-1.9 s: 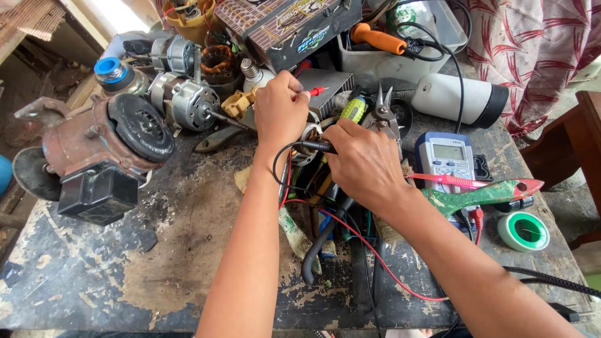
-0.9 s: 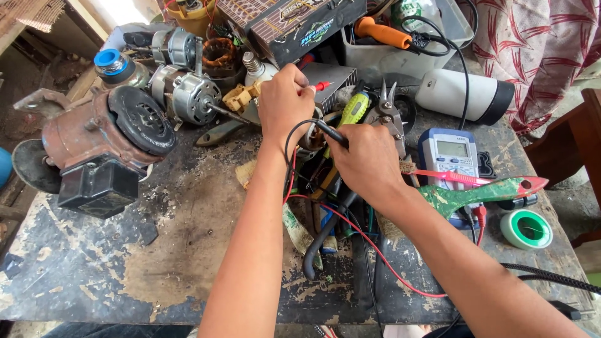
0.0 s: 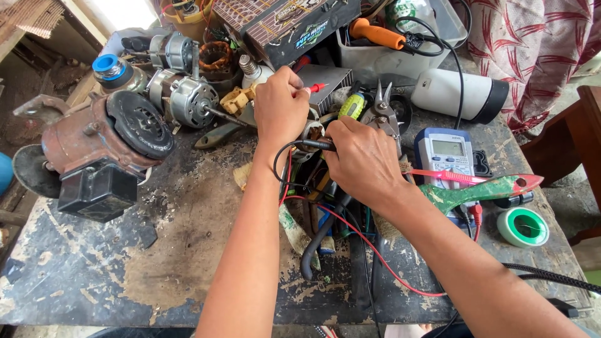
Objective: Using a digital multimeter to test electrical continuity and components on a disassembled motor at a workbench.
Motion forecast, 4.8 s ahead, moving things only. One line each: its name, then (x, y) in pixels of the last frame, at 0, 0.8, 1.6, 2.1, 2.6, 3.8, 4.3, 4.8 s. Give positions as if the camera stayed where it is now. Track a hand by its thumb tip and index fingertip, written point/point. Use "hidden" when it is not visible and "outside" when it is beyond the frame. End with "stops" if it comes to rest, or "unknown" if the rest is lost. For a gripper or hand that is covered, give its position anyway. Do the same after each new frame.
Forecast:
black multimeter probe: (322, 146) (324, 144) (329, 140) (323, 143) (335, 133) (332, 136) (327, 144) (348, 124)
right hand: (332, 142)/(333, 145) (331, 143)/(334, 145) (330, 136)/(337, 154) (332, 146)/(332, 147) (330, 138)/(327, 162) (330, 140)/(334, 154) (333, 142)/(333, 153) (332, 139)/(325, 158)

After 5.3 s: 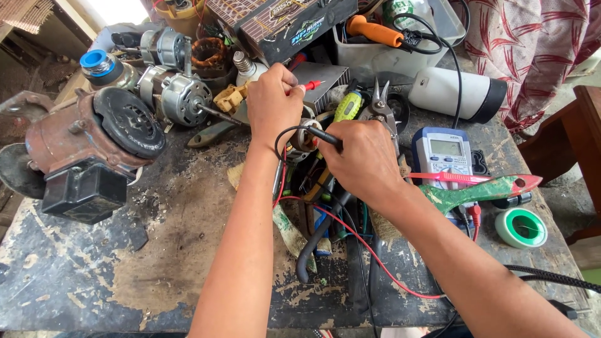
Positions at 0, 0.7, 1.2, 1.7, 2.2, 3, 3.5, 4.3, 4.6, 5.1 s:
black multimeter probe: (328, 138) (324, 140) (334, 128) (334, 124) (338, 128) (337, 131) (332, 134) (330, 136) (340, 126) (334, 132)
right hand: (327, 137)/(332, 156) (324, 133)/(325, 132) (329, 126)/(339, 150) (328, 132)/(333, 146) (325, 126)/(324, 155) (327, 131)/(328, 156) (325, 134)/(330, 155) (325, 140)/(343, 154) (324, 127)/(330, 163) (323, 139)/(351, 152)

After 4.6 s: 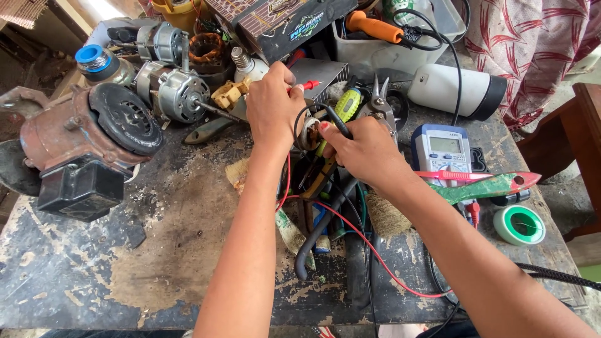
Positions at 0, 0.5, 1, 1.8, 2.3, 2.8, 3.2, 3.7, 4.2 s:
right hand: (322, 124)/(328, 160) (321, 136)/(350, 150) (324, 133)/(352, 154) (328, 137)/(336, 150) (324, 132)/(329, 153) (325, 122)/(332, 155) (328, 137)/(338, 151) (326, 133)/(342, 157) (327, 128)/(331, 157)

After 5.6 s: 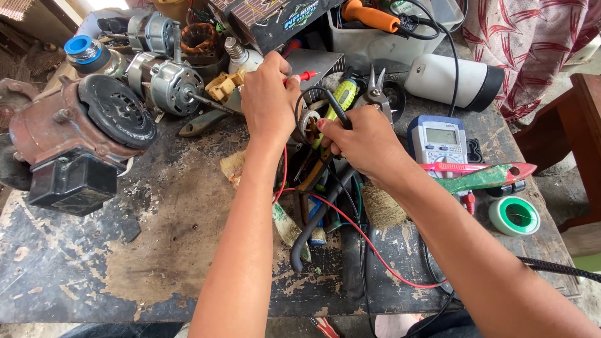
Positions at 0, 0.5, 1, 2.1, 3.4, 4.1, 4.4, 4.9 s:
black multimeter probe: (340, 113) (339, 112) (327, 125) (334, 117) (337, 114) (338, 115) (328, 122) (335, 116)
right hand: (323, 123)/(327, 146) (318, 122)/(334, 147) (319, 130)/(341, 140) (318, 123)/(330, 153) (321, 118)/(321, 150) (326, 119)/(324, 151) (322, 127)/(346, 145) (324, 120)/(329, 151)

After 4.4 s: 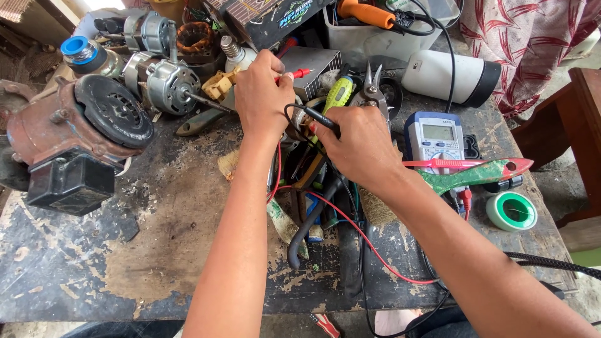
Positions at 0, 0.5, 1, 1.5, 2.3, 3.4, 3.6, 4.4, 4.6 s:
right hand: (317, 125)/(342, 143) (320, 118)/(325, 149) (317, 119)/(320, 146) (315, 119)/(321, 137) (321, 115)/(326, 138) (318, 128)/(319, 128) (320, 117)/(320, 147) (317, 123)/(321, 144) (319, 122)/(324, 135)

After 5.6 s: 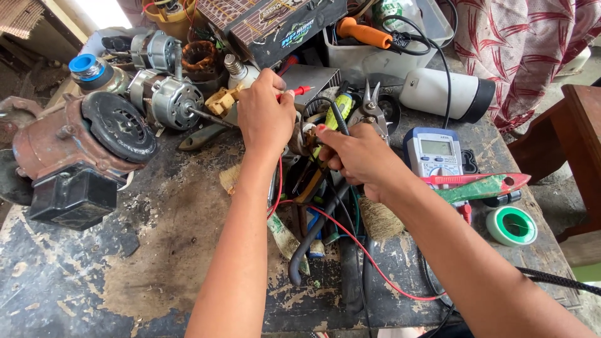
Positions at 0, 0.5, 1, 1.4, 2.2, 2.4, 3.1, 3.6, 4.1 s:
black multimeter probe: (341, 122) (329, 133) (344, 101) (343, 105) (340, 113) (340, 116) stops
right hand: (322, 132)/(321, 158) (321, 133)/(332, 155) (329, 103)/(341, 130) (327, 112)/(324, 114) (327, 109)/(330, 120) (327, 109)/(328, 120) (331, 111)/(333, 123) stops

